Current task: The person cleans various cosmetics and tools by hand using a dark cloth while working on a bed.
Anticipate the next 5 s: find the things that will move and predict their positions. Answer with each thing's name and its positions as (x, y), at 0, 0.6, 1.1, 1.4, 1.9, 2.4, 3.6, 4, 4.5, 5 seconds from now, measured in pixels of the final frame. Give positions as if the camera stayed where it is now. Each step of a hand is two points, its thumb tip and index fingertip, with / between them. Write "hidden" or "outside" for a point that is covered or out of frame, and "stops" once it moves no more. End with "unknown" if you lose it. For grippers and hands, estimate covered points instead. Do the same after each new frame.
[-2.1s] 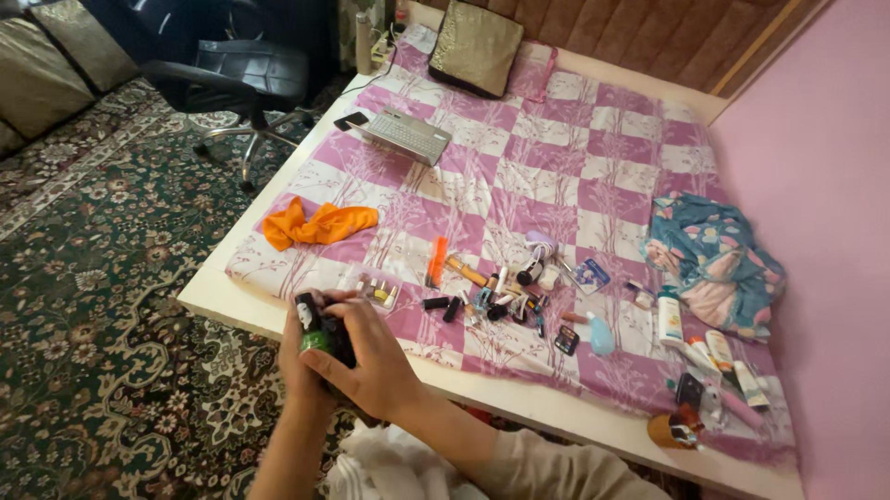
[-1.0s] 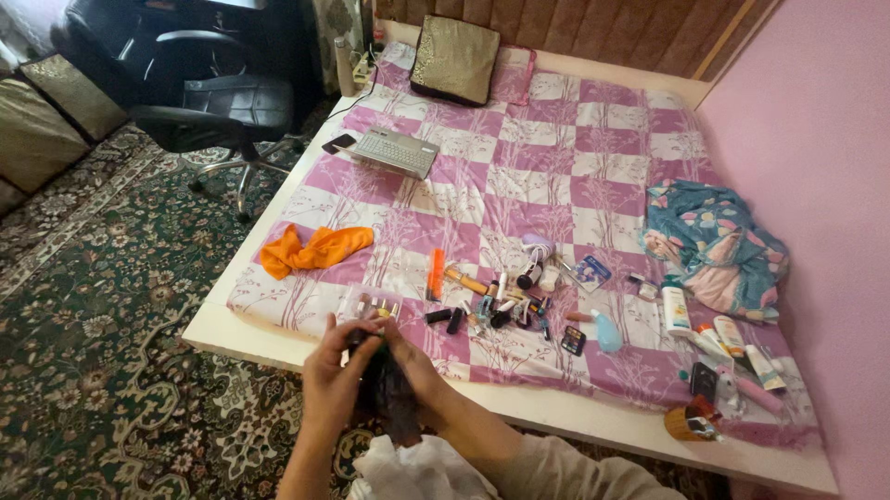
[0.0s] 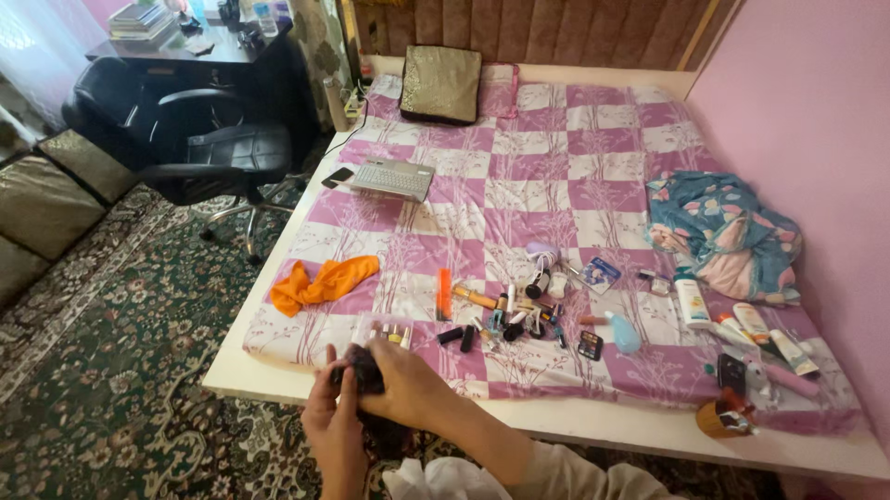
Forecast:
dark cleaning cloth: (373, 392) (389, 391) (430, 410) (422, 401) (412, 372) (393, 388) (226, 351) (198, 411) (224, 420) (290, 345)
green nail polish bottle: (341, 375) (358, 381) (370, 361) (380, 361) (354, 369) hidden (252, 404) (264, 401) (280, 398) (294, 395)
left hand: (350, 373)/(349, 359) (368, 380)/(374, 371) (372, 381)/(380, 349) (394, 375)/(396, 349) (364, 366)/(348, 353) (365, 391)/(347, 379) (185, 423)/(224, 356) (161, 452)/(227, 375) (187, 429)/(242, 375) (229, 404)/(290, 352)
right hand: (362, 395)/(369, 355) (379, 415)/(381, 372) (413, 376)/(383, 383) (417, 352)/(388, 364) (409, 337)/(405, 328) (360, 332)/(358, 354) (241, 389)/(233, 373) (235, 439)/(219, 430) (254, 449)/(238, 429) (282, 357)/(282, 345)

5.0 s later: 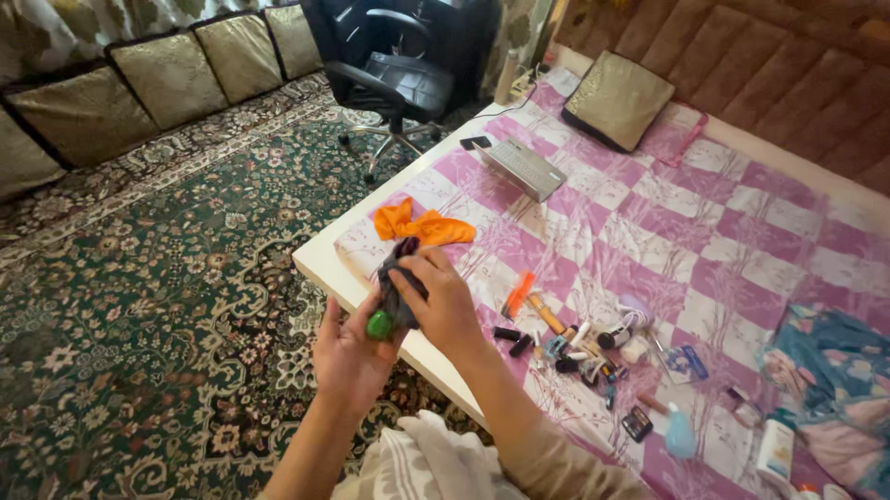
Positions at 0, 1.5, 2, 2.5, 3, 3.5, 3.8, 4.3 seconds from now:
dark cleaning cloth: (399, 282) (419, 384) (450, 416) (433, 452) (452, 428) (446, 431) (447, 426) (457, 384)
green nail polish bottle: (380, 322) (432, 327) (435, 362) (438, 395) (445, 389) (472, 379) hidden hidden
left hand: (331, 301)/(393, 285) (408, 347)/(427, 301) (461, 371)/(471, 360) (448, 352)/(472, 377) (469, 366)/(481, 362) (458, 366)/(468, 356) (476, 369)/(481, 346) (446, 379)/(445, 320)
right hand: (388, 289)/(392, 278) (401, 377)/(444, 336) (432, 406)/(454, 367) (428, 418)/(438, 388) (425, 414)/(447, 392) (463, 381)/(441, 370) (470, 371)/(462, 365) (449, 377)/(456, 362)

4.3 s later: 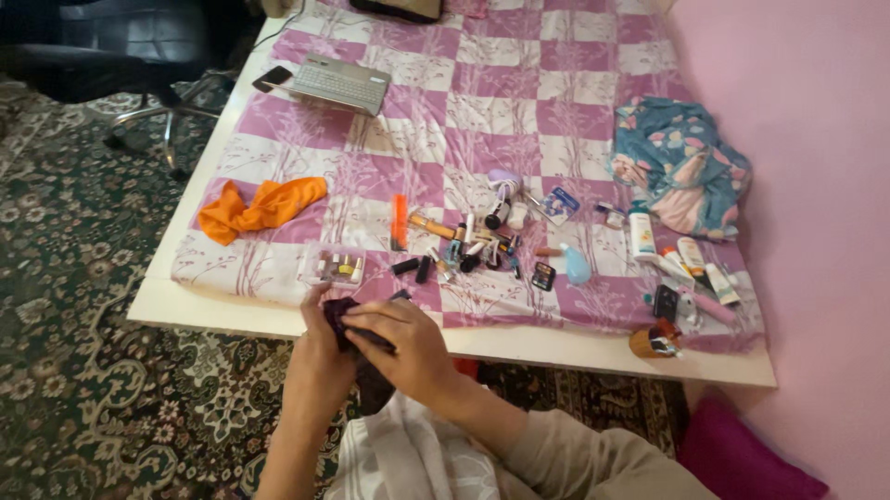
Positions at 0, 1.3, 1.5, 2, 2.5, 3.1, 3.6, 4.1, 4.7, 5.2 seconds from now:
dark cleaning cloth: (362, 340) (456, 313) (485, 301) (512, 327) (550, 336) (516, 291) (507, 269) (461, 266) (314, 267) (279, 364)
green nail polish bottle: hidden (329, 368) (316, 348) (333, 289) (335, 288) (337, 288) (345, 262) stops
rose-gold makeup brush: (510, 244) (510, 244) (510, 244) (510, 244) (510, 244) (510, 244) (519, 241) (438, 214) (345, 257) (235, 309)
left hand: (353, 339)/(320, 287) (330, 352)/(318, 343) (309, 336)/(318, 335) (335, 289)/(329, 283) (329, 293)/(334, 292) (336, 292)/(337, 285) (362, 291)/(360, 288) (414, 224)/(411, 209) (342, 270)/(315, 260) (221, 314)/(225, 266)
right hand: (351, 339)/(349, 321) (446, 279)/(452, 275) (482, 267)/(490, 266) (512, 303)/(517, 306) (551, 320)/(553, 324) (512, 275)/(516, 264) (508, 251)/(509, 252) (457, 236)/(452, 238) (320, 324)/(312, 289) (275, 381)/(274, 363)

